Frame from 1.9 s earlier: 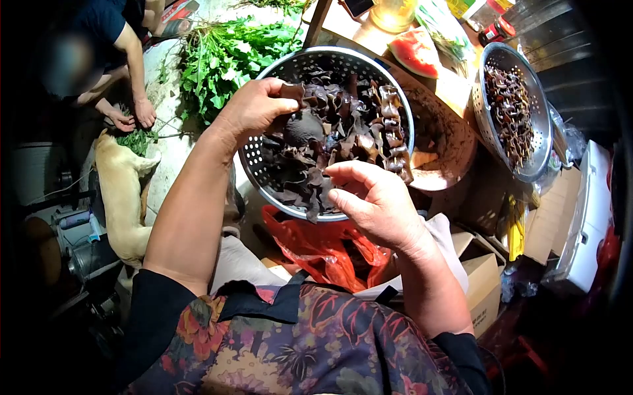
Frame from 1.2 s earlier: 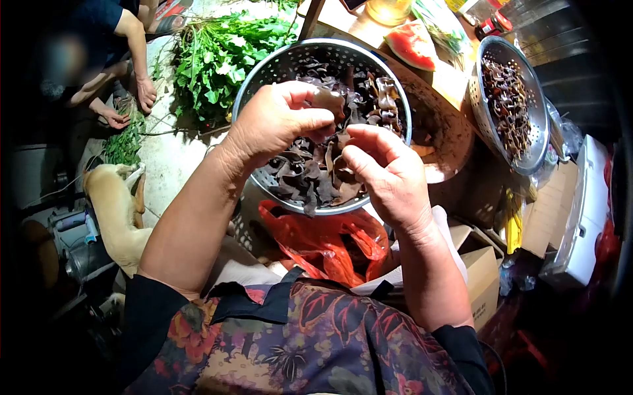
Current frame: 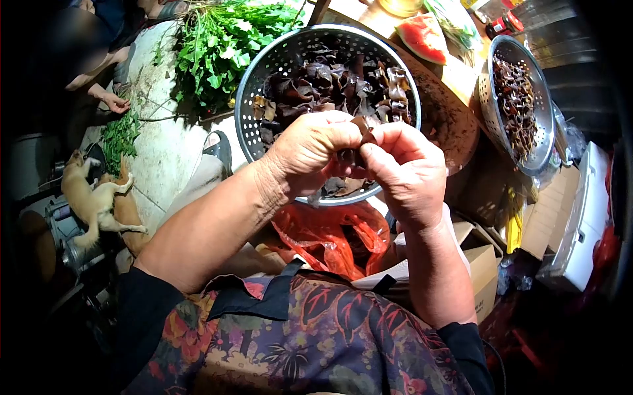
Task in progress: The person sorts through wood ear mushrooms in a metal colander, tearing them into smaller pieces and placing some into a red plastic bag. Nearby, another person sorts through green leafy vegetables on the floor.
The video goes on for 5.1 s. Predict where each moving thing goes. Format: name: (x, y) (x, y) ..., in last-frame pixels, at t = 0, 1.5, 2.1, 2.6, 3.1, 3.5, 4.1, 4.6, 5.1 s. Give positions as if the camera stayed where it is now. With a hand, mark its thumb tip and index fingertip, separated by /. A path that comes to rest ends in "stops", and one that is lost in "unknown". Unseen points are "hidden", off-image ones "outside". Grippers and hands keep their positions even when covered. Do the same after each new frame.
large brown wood ear mushroom: (356, 140) (367, 100) (387, 121) (392, 135) (378, 144) (354, 180) (358, 194) (362, 169) (351, 164)
left hand: (359, 134)/(370, 137) (340, 103)/(345, 91) (343, 128)/(371, 112) (371, 139)/(363, 100) (371, 147)/(375, 137) (363, 165)/(360, 168) (367, 161)/(374, 168) (355, 134)/(362, 137) (355, 139)/(360, 133)
right hand: (368, 146)/(369, 143) (375, 140)/(396, 115) (414, 126)/(394, 119) (419, 137)/(405, 122) (402, 146)/(381, 135) (373, 163)/(373, 158) (387, 160)/(381, 154) (413, 138)/(404, 130) (371, 158)/(366, 151)

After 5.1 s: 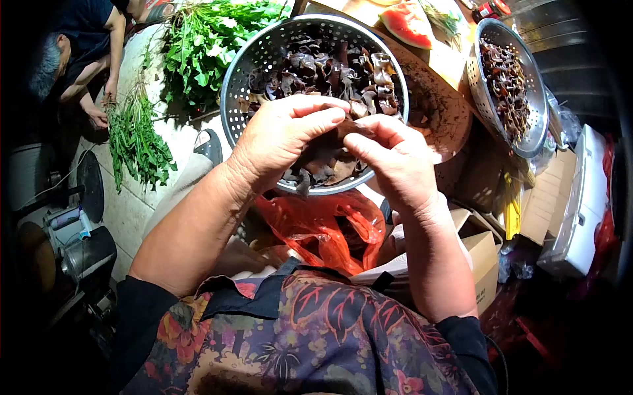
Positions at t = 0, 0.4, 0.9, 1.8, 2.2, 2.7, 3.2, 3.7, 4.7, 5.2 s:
large brown wood ear mushroom: (334, 146) (352, 149) (352, 136) (338, 169) (342, 172) (339, 169) (316, 140) (333, 150) (330, 158) (332, 153)
left hand: (336, 119)/(342, 115) (343, 157)/(350, 138) (355, 152)/(358, 127) (345, 143)/(348, 147) (349, 150)/(353, 160) (348, 150)/(354, 143) (311, 123)/(321, 106) (326, 148)/(336, 118) (339, 147)/(348, 141) (336, 137)/(342, 135)
right hand: (353, 139)/(349, 132) (370, 133)/(362, 125) (375, 130)/(368, 118) (356, 144)/(360, 139) (356, 156)/(358, 148) (378, 128)/(375, 117) (398, 115)/(403, 92) (357, 139)/(356, 132) (358, 143)/(355, 130) (353, 144)/(351, 141)

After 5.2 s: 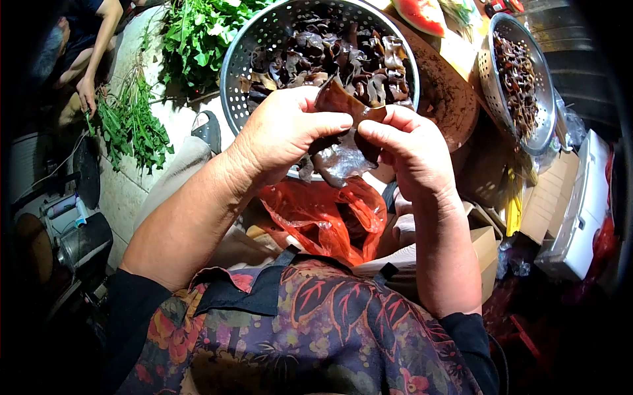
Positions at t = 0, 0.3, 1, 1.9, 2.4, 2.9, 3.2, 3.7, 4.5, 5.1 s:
large brown wood ear mushroom: (342, 136) (340, 139) (339, 155) (340, 123) (294, 85) (313, 88) (298, 73) (338, 108) (327, 105) hidden
left hand: (348, 119)/(353, 117) (345, 119)/(353, 117) (352, 130)/(358, 125) (340, 97)/(341, 87) (295, 70)/(296, 62) (328, 97)/(328, 75) (322, 94)/(317, 76) (347, 131)/(353, 106) (321, 97)/(328, 104) (315, 150)/(327, 145)
right hand: (366, 128)/(364, 124) (366, 127)/(364, 127) (357, 143)/(360, 136) (395, 103)/(396, 97) (422, 91)/(422, 73) (345, 124)/(344, 116) (346, 153)/(347, 148) (364, 120)/(358, 110) (398, 101)/(394, 92) (360, 124)/(357, 111)

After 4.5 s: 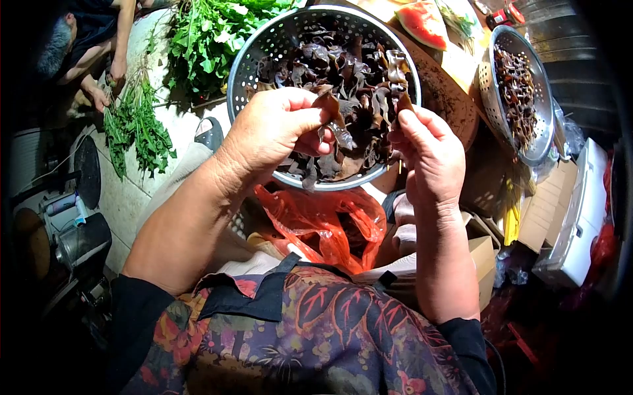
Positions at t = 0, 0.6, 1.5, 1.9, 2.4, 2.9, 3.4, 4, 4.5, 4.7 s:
dark purplish wood ear mushroom: hidden hidden (286, 86) (304, 57) (313, 57) (326, 62) (312, 103) (346, 133) (355, 158) (350, 152)
left hand: (328, 110)/(334, 117) (320, 162)/(332, 157) (335, 224)/(338, 218) (336, 227)/(338, 222) (327, 218)/(331, 211) (336, 225)/(336, 219) (313, 89)/(316, 88) (330, 109)/(337, 110) (345, 136)/(345, 133) (337, 123)/(337, 130)
right hand: (401, 116)/(397, 107) (364, 138)/(362, 124) (287, 100)/(296, 62) (303, 73)/(306, 55) (306, 58)/(309, 49) (316, 55)/(320, 46) (324, 74)/(312, 59) (353, 113)/(348, 100) (353, 145)/(354, 137) (352, 139)/(348, 125)

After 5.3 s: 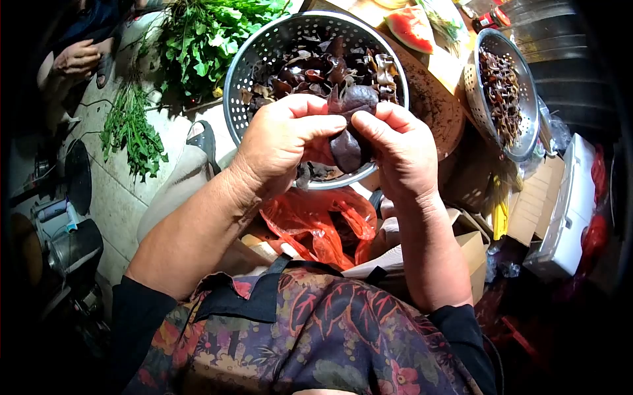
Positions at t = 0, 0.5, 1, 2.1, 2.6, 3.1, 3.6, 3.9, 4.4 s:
dark purplish wood ear mushroom: (348, 128) (361, 120) (343, 103) hidden hidden hidden hidden hidden hidden
glossy reddish-brown wood ear mushroom: hidden hidden hidden (281, 54) (333, 92) (329, 103) (333, 142) (331, 149) (322, 160)
left hand: (338, 117)/(340, 116) (324, 111)/(327, 107) (273, 101)/(279, 74) (284, 71)/(295, 68) (326, 99)/(335, 80) (325, 92)/(334, 88) (341, 148)/(348, 143) (334, 150)/(339, 145) (338, 142)/(344, 149)
right hand: (361, 118)/(357, 115) (379, 102)/(374, 100) (345, 123)/(343, 106) (300, 137)/(293, 83) (375, 102)/(367, 87) (349, 128)/(343, 109) (357, 134)/(353, 128) (344, 145)/(345, 143) (343, 144)/(344, 140)

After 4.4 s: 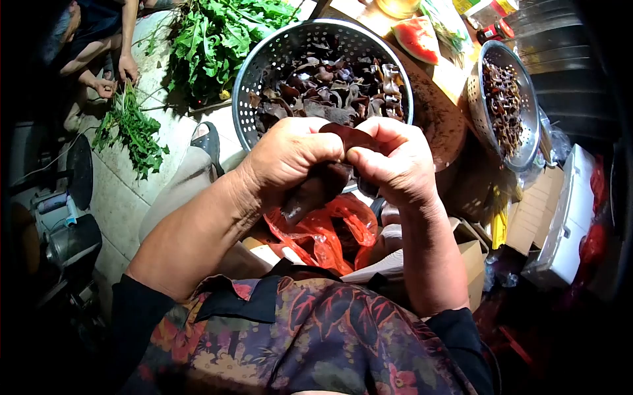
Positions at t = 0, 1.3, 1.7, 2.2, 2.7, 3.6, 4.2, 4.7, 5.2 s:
glossy reddish-brown wood ear mushroom: (331, 166) (328, 136) (331, 152) (332, 160) (333, 145) (344, 133) (316, 115) (335, 137) (335, 135)
left hand: (347, 149)/(352, 155) (318, 115)/(327, 114) (332, 132)/(334, 135) (333, 128)/(333, 137) (341, 118)/(346, 113) (342, 130)/(346, 110) (315, 118)/(321, 95) (326, 127)/(336, 123) (331, 131)/(337, 134)
right hand: (352, 150)/(352, 147) (351, 132)/(349, 121) (346, 135)/(345, 130) (340, 142)/(344, 135) (355, 123)/(351, 114) (369, 129)/(364, 116) (348, 131)/(352, 112) (347, 127)/(344, 120) (349, 129)/(345, 123)

